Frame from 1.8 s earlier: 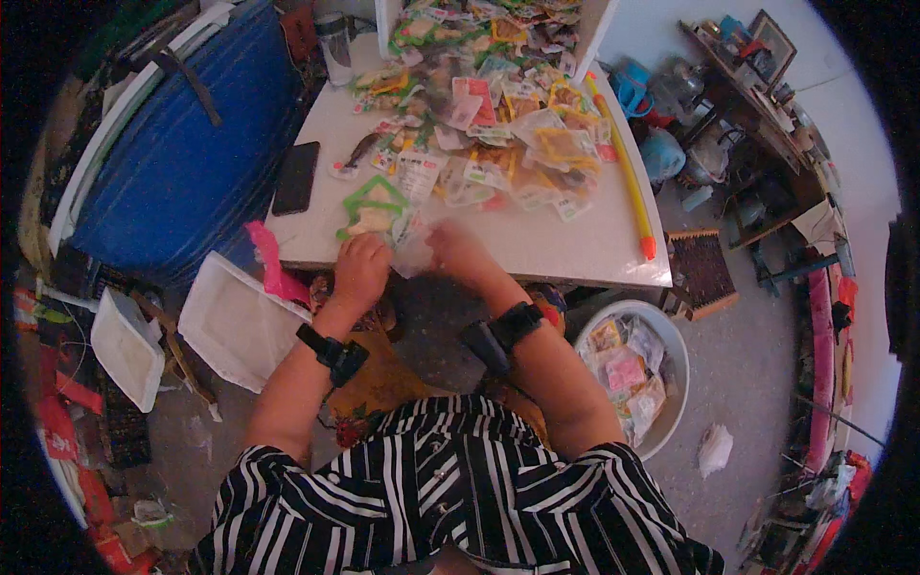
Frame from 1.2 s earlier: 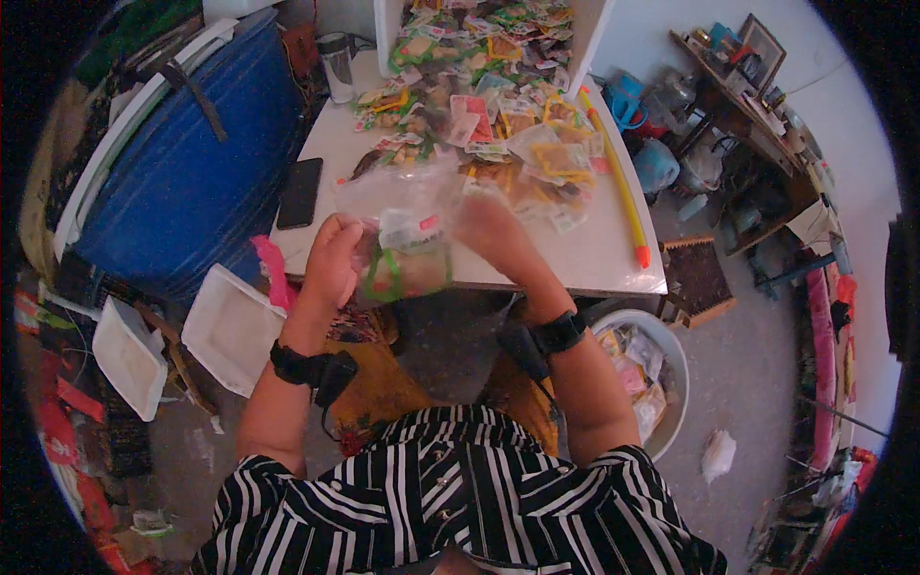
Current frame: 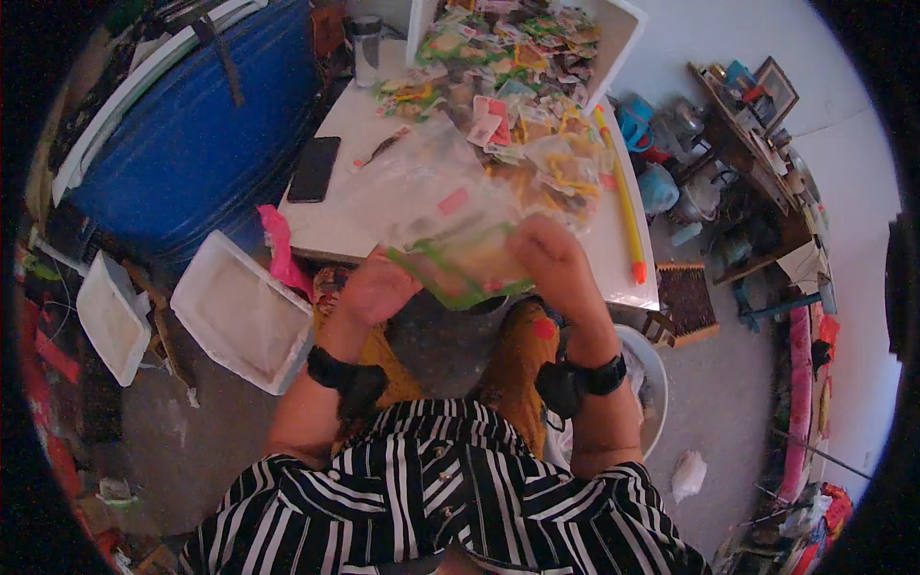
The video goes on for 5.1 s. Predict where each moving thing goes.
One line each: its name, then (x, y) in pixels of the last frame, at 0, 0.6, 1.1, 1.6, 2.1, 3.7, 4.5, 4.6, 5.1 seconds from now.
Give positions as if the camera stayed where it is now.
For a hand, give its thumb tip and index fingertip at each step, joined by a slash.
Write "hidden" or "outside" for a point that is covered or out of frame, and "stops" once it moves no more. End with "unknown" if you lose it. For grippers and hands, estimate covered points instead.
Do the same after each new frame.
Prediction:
clear bag of green snack packets: (438, 237) (463, 238) (535, 348) (618, 386) (585, 392) hidden (594, 382) stops
left hand: (391, 253)/(417, 230) (421, 233)/(414, 225) (464, 333)/(467, 323) (422, 323)/(424, 317) (382, 319)/(383, 313) (235, 301)/(235, 303) (439, 254)/(439, 252) (439, 256)/(441, 250) (438, 262)/(441, 255)
right hand: (513, 244)/(515, 246) (510, 268)/(511, 247) (534, 335)/(537, 323) (643, 389)/(644, 390) (606, 418)/(603, 418) (545, 320)/(548, 310) (443, 267)/(438, 274) (448, 266)/(443, 272) (452, 271)/(445, 282)

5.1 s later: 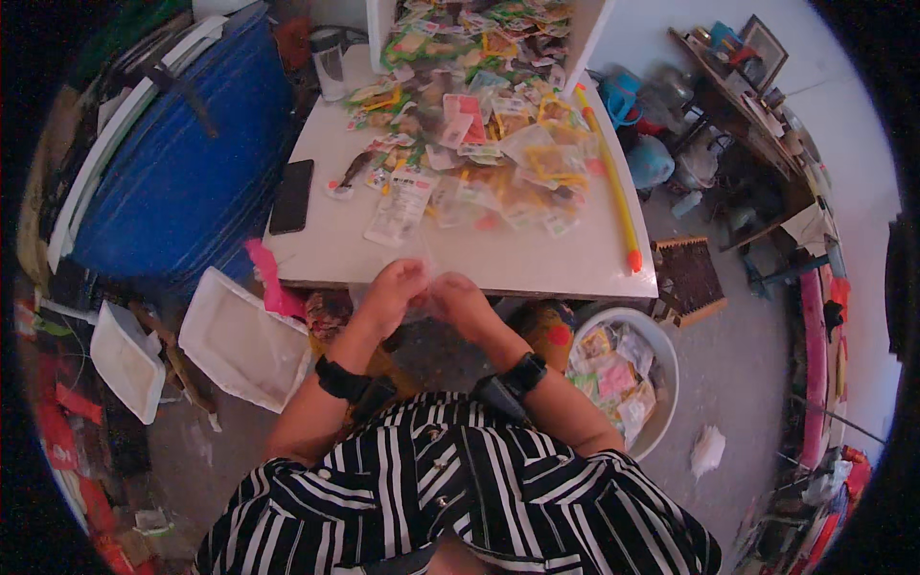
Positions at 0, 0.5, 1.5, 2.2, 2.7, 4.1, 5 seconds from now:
clear plastic bag: (414, 299) (408, 312) (350, 221) (353, 210) (353, 220) (380, 229) (383, 227)
silver-white snack packet: (400, 208) (400, 208) (400, 208) (382, 196) (484, 231) (597, 253) (597, 253)
yellow snack packet: hidden hidden hidden hidden hidden (488, 221) (482, 244)
left hand: (421, 278)/(423, 270) (425, 290)/(424, 289) (351, 246)/(343, 247) (379, 243)/(372, 239) (371, 255)/(366, 251) (414, 266)/(412, 265) (418, 262)/(415, 261)
right hand: (436, 285)/(430, 297) (431, 284)/(431, 291) (412, 209)/(424, 198) (392, 206)/(401, 193) (498, 222)/(500, 220) (502, 263)/(497, 251) (505, 256)/(521, 247)

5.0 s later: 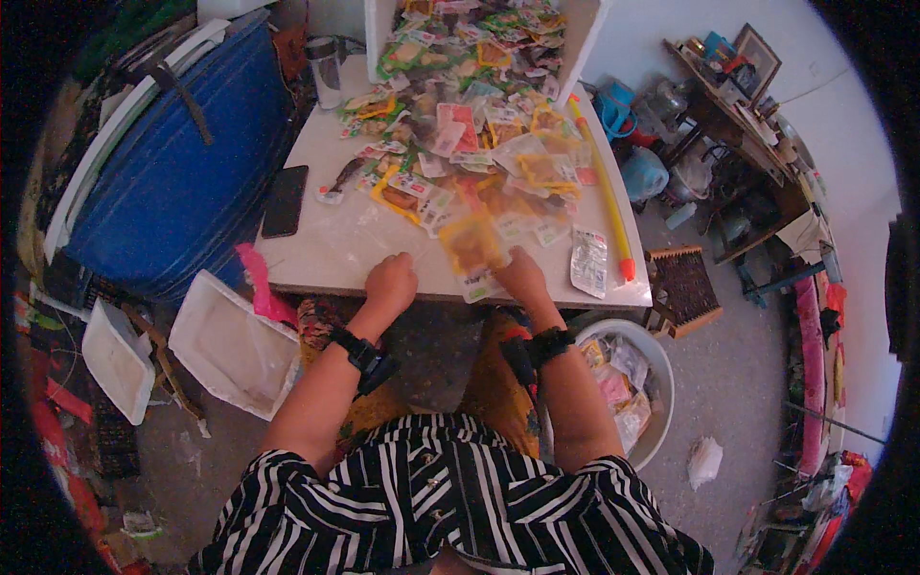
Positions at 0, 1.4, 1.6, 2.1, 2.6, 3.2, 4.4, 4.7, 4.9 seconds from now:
clear plastic bag: (374, 234) (388, 242) (389, 241) (394, 246) (381, 236) stops
yellow snack packet: (473, 253) (451, 283) (434, 272) (433, 275) (381, 236) (378, 237) stops
yellow snack packet: (410, 197) (410, 197) (410, 197) (410, 197) (410, 197) (410, 197) (447, 210) (453, 273) (447, 284)
left hand: (408, 270)/(405, 269) (424, 266)/(422, 261) (422, 268)/(421, 257) (421, 271)/(420, 262) (414, 270)/(416, 266) (420, 279)/(421, 263) (409, 273)/(407, 270) (404, 261)/(401, 256) (403, 262)/(399, 258)
right hand: (496, 266)/(513, 256) (474, 271)/(472, 270) (453, 248)/(455, 242) (474, 281)/(476, 271) (435, 242)/(436, 239) (444, 197)/(447, 198) (477, 220)/(475, 222) (481, 270)/(477, 272) (467, 278)/(460, 276)

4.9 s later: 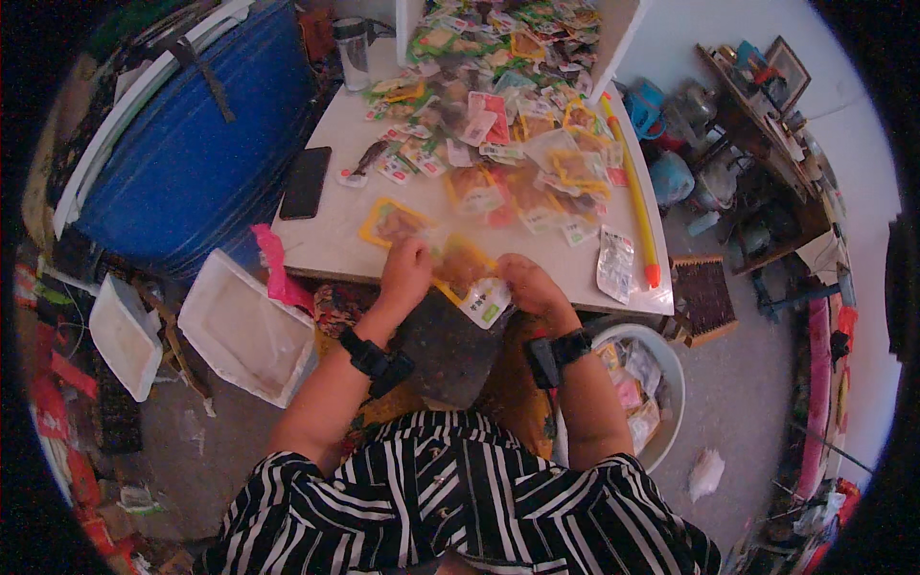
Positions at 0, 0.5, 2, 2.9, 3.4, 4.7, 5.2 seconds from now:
clear plastic bag: (400, 229) (401, 234) (430, 262) (637, 388) (608, 381) hidden (602, 372)
yellow snack packet: (395, 226) (388, 219) (421, 256) (629, 377) (606, 368) hidden hidden
yellow snack packet: (470, 277) (416, 260) (420, 262) (627, 385) (604, 377) hidden hidden
clear plastic bag: hidden hidden hidden hidden hidden (249, 326) (343, 297)
left hand: (427, 252)/(423, 247) (438, 267)/(436, 260) (379, 265)/(388, 252) (413, 331)/(414, 329) (375, 329)/(375, 326) (270, 334)/(269, 339) (327, 330)/(335, 306)
right hand: (491, 273)/(484, 271) (454, 264)/(453, 257) (467, 251)/(468, 247) (661, 389)/(660, 389) (614, 415)/(613, 413) (558, 336)/(563, 323) (457, 332)/(459, 309)

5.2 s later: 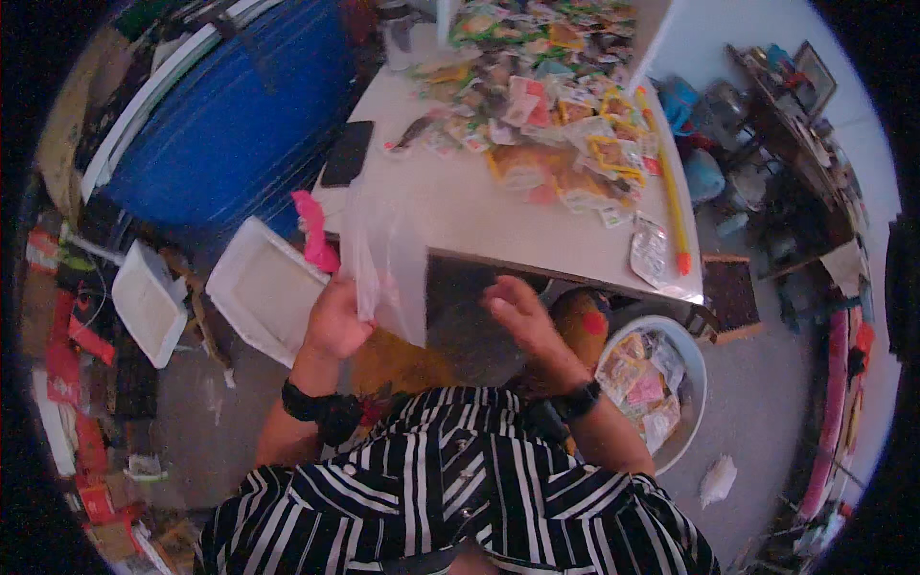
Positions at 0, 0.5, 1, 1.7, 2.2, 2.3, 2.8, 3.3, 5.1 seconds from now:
clear plastic bag: (385, 259) (484, 300) (480, 301) (498, 297) (508, 280) (506, 271) (438, 196) (429, 194) (439, 196)
yellow snack packet: (517, 167) (517, 167) (517, 167) (517, 167) (517, 167) (517, 167) (517, 167) (517, 167) (523, 219)
left hand: (366, 290)/(376, 267) (425, 282)/(441, 270) (414, 297)/(409, 294) (490, 322)/(485, 312) (468, 290)/(467, 282) (460, 280)/(458, 273) (394, 214)/(398, 203) (458, 220)/(453, 222) (481, 222)/(476, 217)
right hand: (495, 303)/(497, 283) (511, 302)/(507, 290) (532, 305)/(530, 299) (493, 304)/(490, 308) (490, 285)/(484, 295) (485, 277)/(479, 287) (477, 217)/(470, 227) (515, 196)/(516, 186) (549, 222)/(542, 213)

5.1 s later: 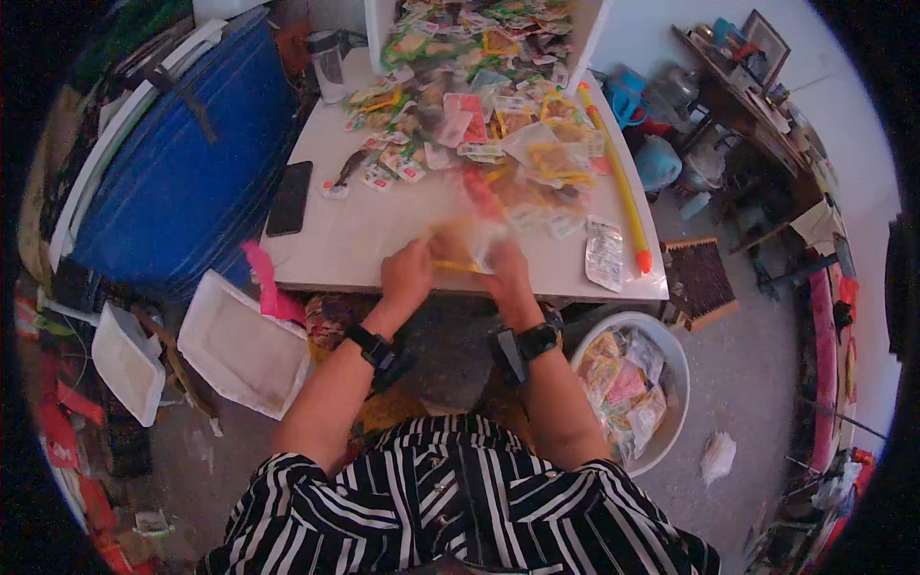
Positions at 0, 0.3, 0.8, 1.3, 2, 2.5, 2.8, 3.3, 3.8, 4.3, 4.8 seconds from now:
clear plastic bag: (382, 230) (383, 231) (394, 239) (392, 231) (392, 231) (388, 231) (388, 232) (392, 240) (385, 246) (414, 251) (468, 359)
yellow snack packet: (464, 246) (453, 253) (416, 250) (393, 228) (392, 229) (387, 229) (387, 230) (389, 232) (385, 233) (395, 241) (462, 356)
yellow snack packet: (520, 201) (520, 201) (520, 201) (520, 201) (521, 215) (472, 262) (462, 259) (448, 274) (383, 252) (398, 254) (477, 370)
left hand: (426, 251)/(421, 246) (423, 251)/(422, 244) (427, 260)/(425, 254) (429, 263)/(427, 258) (427, 262)/(422, 264) (426, 253)/(422, 251) (422, 250)/(419, 251) (434, 267)/(432, 262) (436, 279)/(432, 269) (406, 276)/(410, 263) (416, 321)/(431, 310)
right hand: (494, 242)/(486, 234) (480, 243)/(473, 236) (469, 255)/(470, 256) (461, 236)/(458, 225) (529, 229)/(528, 222) (505, 258)/(495, 248) (495, 247)/(481, 240) (480, 269)/(484, 272) (447, 270)/(446, 265) (459, 263)/(465, 233) (504, 340)/(508, 334)

